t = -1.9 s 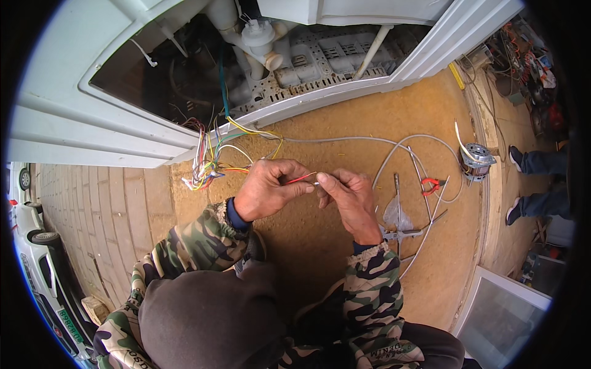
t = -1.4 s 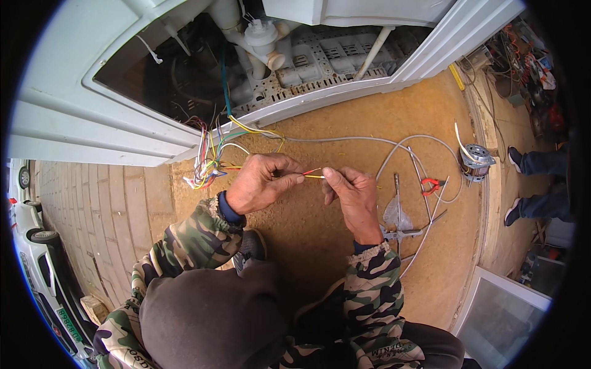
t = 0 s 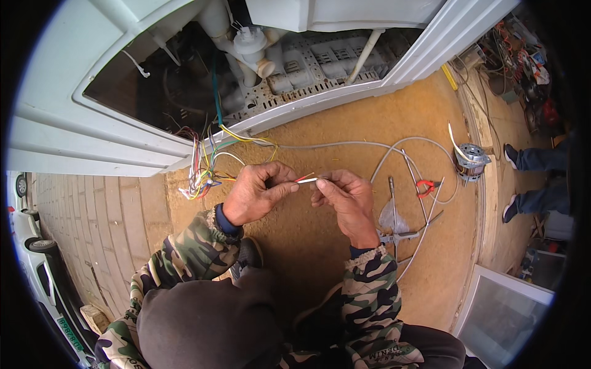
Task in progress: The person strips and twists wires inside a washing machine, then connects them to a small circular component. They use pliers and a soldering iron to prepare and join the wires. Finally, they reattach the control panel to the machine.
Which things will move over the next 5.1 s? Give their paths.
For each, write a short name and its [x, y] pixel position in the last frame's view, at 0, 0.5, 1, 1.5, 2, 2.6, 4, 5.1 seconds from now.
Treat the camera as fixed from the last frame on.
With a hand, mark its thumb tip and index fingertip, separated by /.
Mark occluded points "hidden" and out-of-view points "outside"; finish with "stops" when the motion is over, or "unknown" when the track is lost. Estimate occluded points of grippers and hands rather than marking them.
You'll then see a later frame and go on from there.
red wire: [304, 177] [293, 185] hidden hidden hidden [295, 183] stops
yellow wire: [296, 183] [303, 185] [304, 170] [280, 140] [289, 143] hidden hidden hidden
white insulating sleeve: [307, 181] [304, 185] [282, 171] [260, 157] [267, 158] hidden hidden hidden
white insulating sleeve: hidden hidden hidden hidden [370, 218] [333, 183] [321, 177] [316, 177]
left hand: [295, 188]/[293, 183] [301, 191]/[297, 188] [282, 179]/[281, 176] [257, 163]/[261, 152] [258, 161]/[264, 158] [294, 186]/[292, 173] [289, 187]/[289, 187] [292, 189]/[292, 188]
right hand: [320, 183]/[319, 179] [313, 184]/[310, 186] [350, 165]/[343, 165] [375, 186]/[376, 184] [374, 215]/[380, 215] [332, 181]/[330, 170] [324, 177]/[320, 170] [317, 176]/[319, 174]

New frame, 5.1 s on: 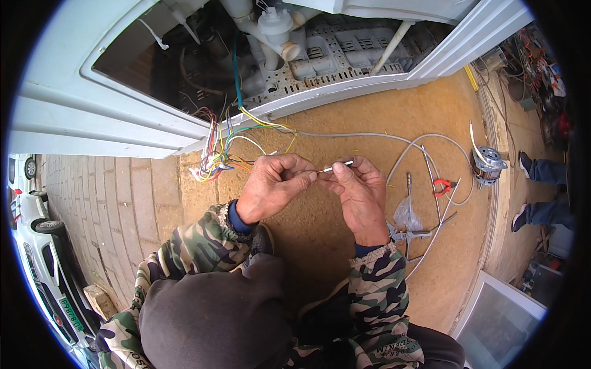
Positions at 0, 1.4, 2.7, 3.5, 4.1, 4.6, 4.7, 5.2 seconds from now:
round capacitor with leads: hidden hidden hidden [271, 197] [308, 184] [304, 190] [303, 190] [311, 204]
red wire: [317, 172] [310, 172] [296, 170] [258, 152] [306, 168] [305, 173] [304, 174] hidden
white insulating sleeve: [338, 166] [335, 170] [321, 167] hidden hidden hidden hidden hidden
left hand: [312, 178]/[311, 176] [311, 176]/[310, 170] [293, 179]/[297, 166] [245, 157]/[260, 157] [298, 176]/[303, 167] [299, 178]/[303, 171] [297, 180]/[300, 173] [295, 189]/[302, 182]
right hand: [340, 166]/[341, 163] [336, 167]/[335, 168] [315, 165]/[312, 166] [279, 201]/[281, 197] [317, 175]/[319, 173] [310, 181]/[311, 178] [309, 181]/[310, 178] [314, 181]/[311, 185]

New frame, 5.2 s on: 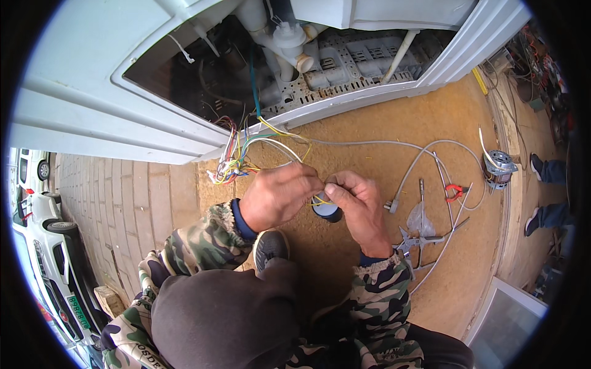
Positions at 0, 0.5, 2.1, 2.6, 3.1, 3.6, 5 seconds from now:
round capacitor with leads: [326, 208] [323, 197] [322, 194] [320, 184] [322, 221] [319, 203] [319, 208]
red wire: hidden hidden [316, 186] [318, 188] [320, 190] hidden [300, 193]
left hand: [311, 193]/[318, 186] [315, 185]/[318, 193] [306, 186]/[307, 183] [310, 181]/[313, 176] [314, 188]/[316, 188] [311, 178]/[317, 182] [310, 198]/[312, 192]
right hand: [330, 186]/[327, 190] [329, 187]/[331, 181] [315, 192]/[325, 181] [323, 184]/[325, 175] [322, 198]/[321, 197] [323, 189]/[328, 182] [325, 195]/[327, 192]

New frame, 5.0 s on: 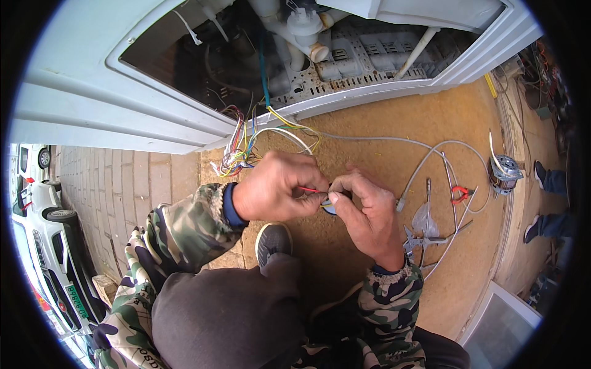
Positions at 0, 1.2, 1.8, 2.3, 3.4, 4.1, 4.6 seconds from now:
round capacitor with leads: [330, 207] [321, 197] [332, 221] [322, 202] [336, 214] [351, 192] [358, 197]
red wire: [310, 190] [325, 183] hidden hidden hidden [332, 170] [333, 184]
white insulating sleeve: hidden hidden hidden hidden hidden [305, 168] [309, 186]
left hand: [320, 196]/[322, 190] [314, 183]/[317, 183] [317, 194]/[319, 191] [311, 195]/[313, 192] [312, 197]/[317, 191] [284, 176]/[289, 161] [296, 194]/[299, 183]
right hand: [336, 194]/[338, 190] [326, 188]/[334, 180] [329, 197]/[328, 202] [327, 192]/[331, 189] [330, 191]/[329, 195] [356, 176]/[354, 180] [358, 186]/[356, 187]

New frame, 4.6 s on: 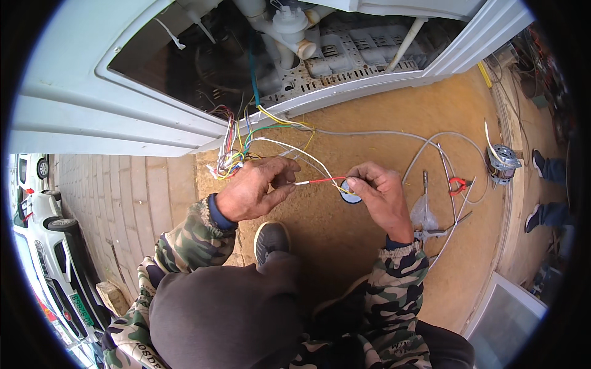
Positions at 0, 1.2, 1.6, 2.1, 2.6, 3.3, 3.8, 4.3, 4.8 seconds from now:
round capacitor with leads: [351, 191] [349, 194] [342, 194] [342, 192] [340, 195] [327, 193] [300, 209] [307, 206] [337, 188]
red wire: [325, 180] [326, 181] [325, 177] [316, 165] [307, 155] [287, 171] [275, 184] [278, 174] [278, 174]
yellow wire: [280, 170] [280, 170] [280, 170] [280, 170] [280, 170] hidden hidden [268, 198] [294, 198]
white insulating sleeve: [301, 183] [336, 181] [338, 181] [338, 179] [338, 165] [320, 182] [297, 202] hidden hidden
left hand: [289, 191]/[292, 180] [328, 185]/[330, 178] [328, 182]/[328, 175] [324, 180]/[325, 173] [329, 195]/[334, 183] [314, 186]/[319, 185] [292, 201]/[296, 202] [264, 188]/[270, 191] [283, 183]/[288, 181]
right hand: [351, 180]/[349, 181] [347, 187]/[348, 183] [344, 188]/[344, 175] [346, 185]/[343, 179] [348, 176]/[345, 172] [359, 174]/[361, 170] [398, 187]/[400, 184] [305, 215]/[306, 195] [334, 194]/[339, 175]

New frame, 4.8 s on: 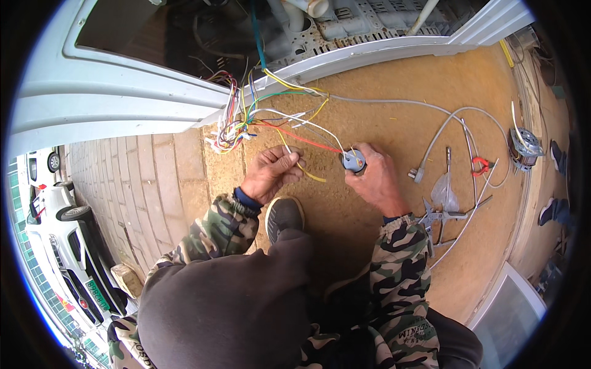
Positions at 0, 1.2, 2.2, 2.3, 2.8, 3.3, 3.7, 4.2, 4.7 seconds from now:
round capacitor with leads: [354, 161] [348, 145] [350, 154] [350, 156] [354, 160] [352, 162] [348, 166] [345, 166] [352, 175]
yellow wire: [307, 173] [342, 174] [336, 124] [340, 127] [334, 105] [355, 142] [353, 143] [351, 147] [344, 157]
left hand: [293, 155]/[299, 154] [324, 182]/[334, 174] [350, 136]/[350, 132] [353, 145]/[354, 139] [328, 112]/[342, 123] [343, 147]/[347, 147] [344, 150]/[345, 143] [341, 151]/[342, 147] [339, 161]/[342, 153]
right hand: [350, 167]/[356, 147] [351, 153]/[354, 145] [360, 148]/[361, 144] [357, 148]/[358, 144] [368, 141]/[366, 140] [360, 144]/[357, 141] [354, 150]/[352, 146] [353, 152]/[350, 152] [357, 153]/[354, 161]

